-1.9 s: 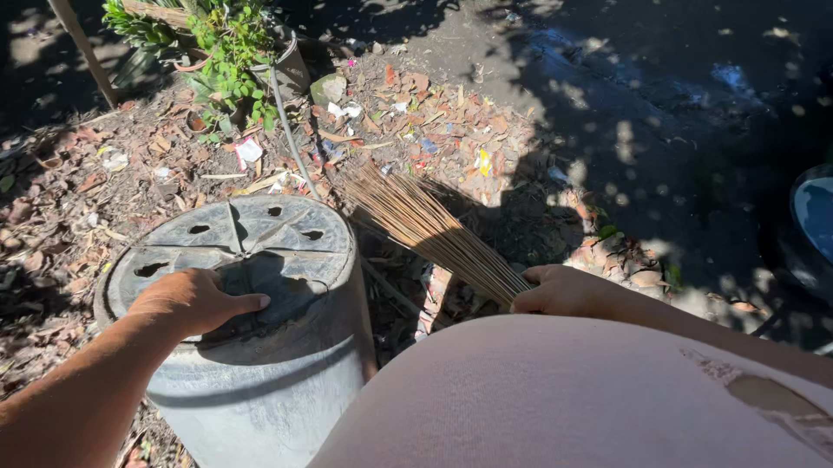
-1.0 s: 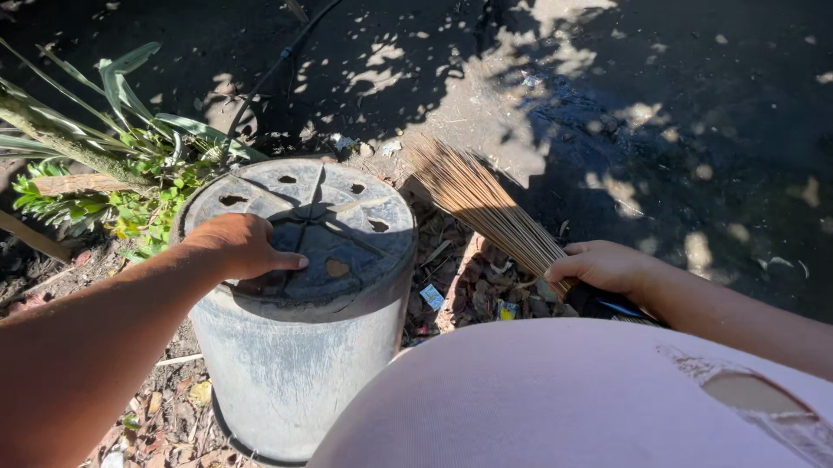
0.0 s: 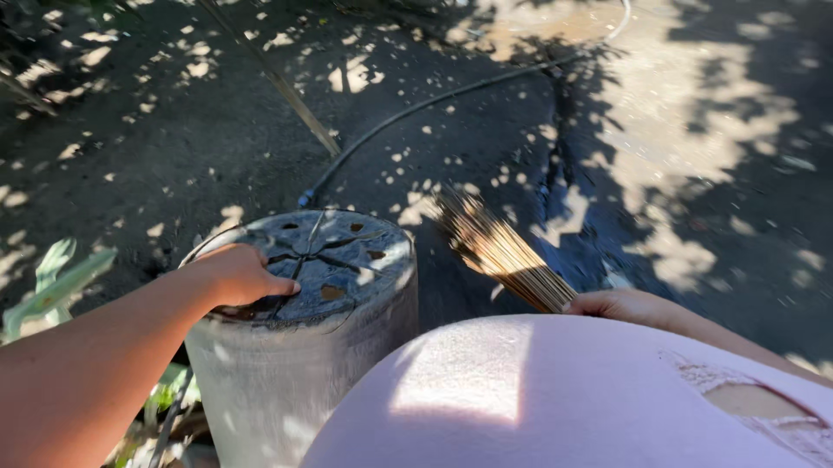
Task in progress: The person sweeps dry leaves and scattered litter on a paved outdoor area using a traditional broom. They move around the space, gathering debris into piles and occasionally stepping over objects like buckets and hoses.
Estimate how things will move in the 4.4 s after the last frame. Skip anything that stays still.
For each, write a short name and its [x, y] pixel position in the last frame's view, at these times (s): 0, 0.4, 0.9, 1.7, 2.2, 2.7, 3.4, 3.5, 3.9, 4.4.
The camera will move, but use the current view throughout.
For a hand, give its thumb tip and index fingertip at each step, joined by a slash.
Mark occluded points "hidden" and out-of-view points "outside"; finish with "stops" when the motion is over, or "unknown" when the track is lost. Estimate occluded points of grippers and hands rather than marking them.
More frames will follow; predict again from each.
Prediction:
stick broom: [510, 263] [500, 123] [479, 60] [473, 23] [475, 18] [420, 141] [442, 335] [420, 367] [364, 336] [419, 327]
large gray plastic pot with drainage holes: [306, 331] [338, 177] [340, 102] [406, 35] [404, 174] [404, 174] hidden hidden hidden hidden
left hand: [293, 292]/[259, 289] [339, 139]/[304, 139] [344, 75]/[319, 81] [416, 27]/[408, 46] [405, 63]/[404, 84] [418, 219]/[418, 242] [497, 311]/[506, 321] [478, 315]/[485, 330] [462, 305]/[469, 316] [466, 349]/[475, 360]
right hand: [568, 307]/[563, 321] [537, 134]/[539, 152] [498, 64]/[500, 74] [485, 30]/[490, 41] [473, 32]/[476, 40] [424, 148]/[424, 151] [433, 348]/[438, 349] [406, 379]/[413, 380] [375, 275]/[375, 286] [405, 313]/[405, 304]

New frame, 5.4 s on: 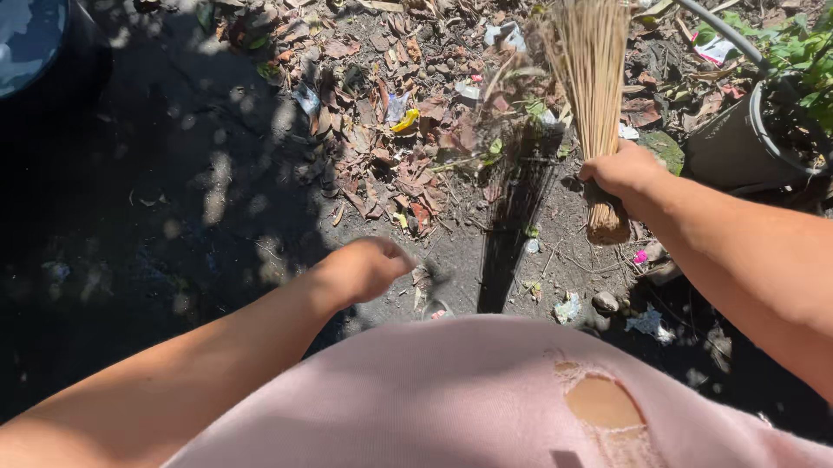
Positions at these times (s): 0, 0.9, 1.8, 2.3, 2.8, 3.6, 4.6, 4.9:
stick broom: [596, 110] [502, 102] [396, 132] outside [281, 90] outside outside outside
left hand: [415, 263]/[404, 264] [361, 232]/[362, 241] [328, 58]/[319, 83] [247, 46]/[252, 63] [113, 69]/[129, 86] [67, 1]/[82, 20] outside outside
right hand: [582, 162]/[588, 157] [504, 178]/[504, 160] [435, 145]/[435, 158] [408, 57]/[418, 45] [281, 103]/[290, 113] outside/[289, 16] outside outside

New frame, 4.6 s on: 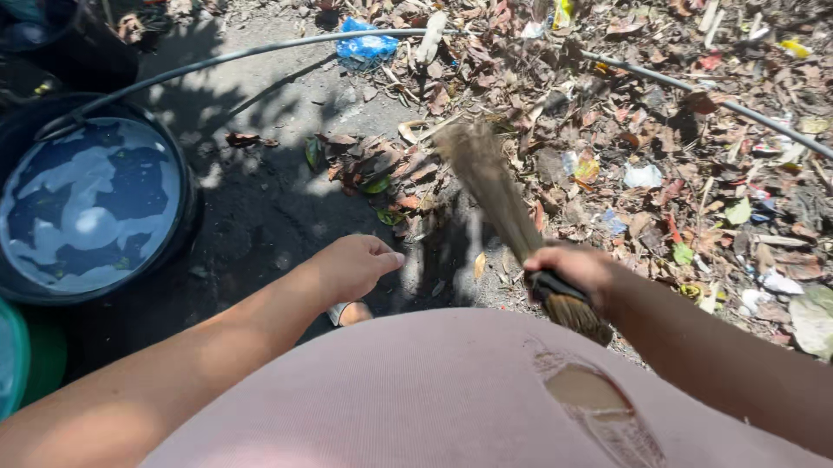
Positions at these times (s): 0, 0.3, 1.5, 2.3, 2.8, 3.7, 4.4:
stick broom: [514, 224] [446, 178] [177, 126] [178, 30] outside [415, 184] outside
left hand: [404, 258]/[394, 263] [302, 201]/[300, 210] [107, 129]/[121, 145] outside outside outside outside
right hand: [532, 266]/[533, 271] [456, 195]/[458, 210] [190, 117]/[196, 135] [190, 21]/[192, 39] outside [432, 170]/[423, 173] outside

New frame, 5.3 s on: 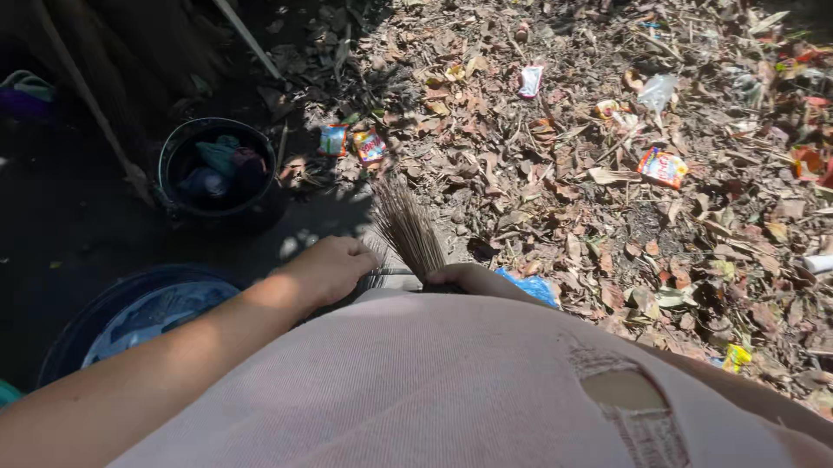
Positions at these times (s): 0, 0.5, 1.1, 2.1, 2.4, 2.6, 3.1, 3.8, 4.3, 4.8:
stick broom: [414, 237] [540, 164] [403, 122] [301, 58] [264, 54] [261, 58] [237, 3] outside [284, 36] [175, 1]
blue-green sachet wrapper: [333, 140] [333, 140] [333, 140] [270, 19] [387, 76] stops
red-orange sachet wrapper: [368, 147] [368, 147] [368, 147] [295, 18] [429, 90] stops
left hand: [381, 258]/[378, 261] [353, 179]/[346, 191] [353, 90]/[348, 111] [201, 37]/[200, 55] [183, 40]/[188, 59] [171, 32]/[179, 51] [139, 14]/[152, 34] outside/[181, 9] outside outside/[148, 14]
right hand: [437, 277]/[433, 289] [552, 175]/[549, 180] [429, 140]/[425, 149] [303, 53]/[306, 63] [271, 64]/[274, 79] [265, 64]/[276, 72] [255, 2]/[262, 17] outside/[257, 3] [296, 34]/[300, 42] outside/[192, 13]

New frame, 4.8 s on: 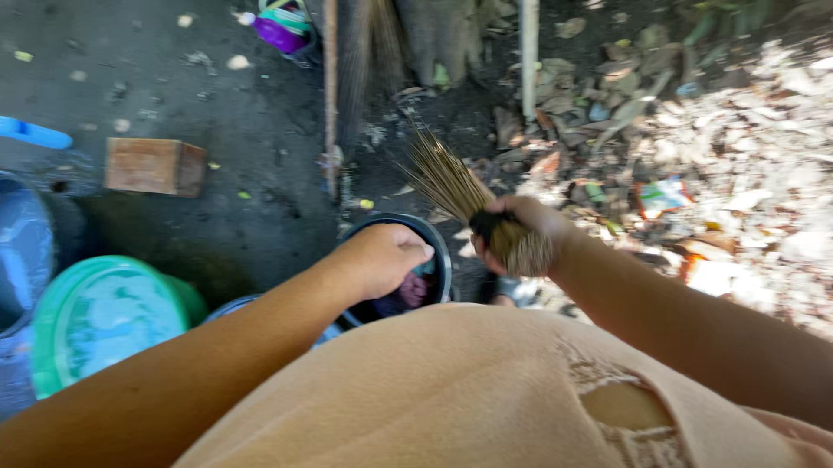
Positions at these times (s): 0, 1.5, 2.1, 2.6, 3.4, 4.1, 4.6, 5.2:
stick broom: [469, 202] [780, 380] [817, 316] [578, 153] [711, 71] [745, 37] [782, 121] outside
left hand: [431, 251]/[425, 256] [517, 280]/[505, 280] [642, 232]/[620, 232] [598, 80]/[576, 85] [617, 3]/[593, 20] outside outside/[653, 14] [740, 37]/[698, 53]
right hand: [491, 206]/[478, 226] [700, 377]/[685, 378] [789, 327]/[773, 334] [588, 174]/[573, 186] [714, 81]/[702, 89] [788, 60]/[762, 61] [731, 137]/[714, 144] outside

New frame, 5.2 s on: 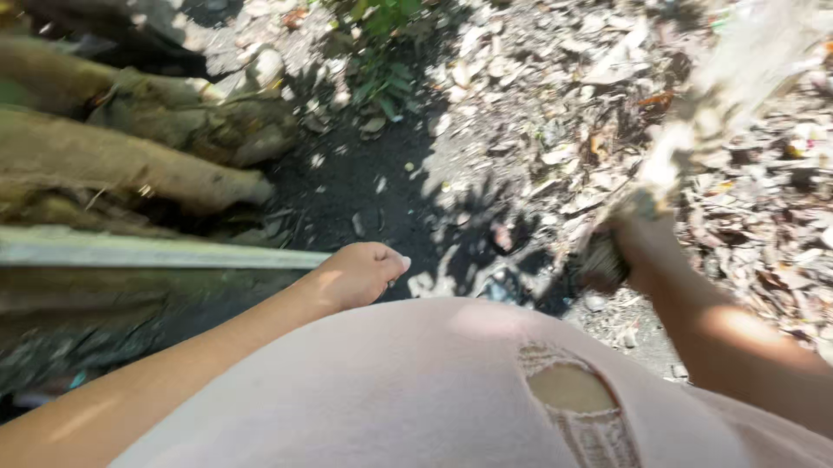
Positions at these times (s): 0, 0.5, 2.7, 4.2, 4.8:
stick broom: [657, 175] [631, 147] [707, 203] [763, 275] [805, 397]
left hand: [405, 262]/[398, 279] [528, 177]/[506, 187] [547, 157]/[526, 165] [590, 167]/[569, 173] [765, 218]/[728, 210]
right hand: [611, 224]/[638, 214] [610, 180]/[605, 196] [711, 198]/[696, 212] [758, 308]/[743, 317] [742, 437]/[742, 438]

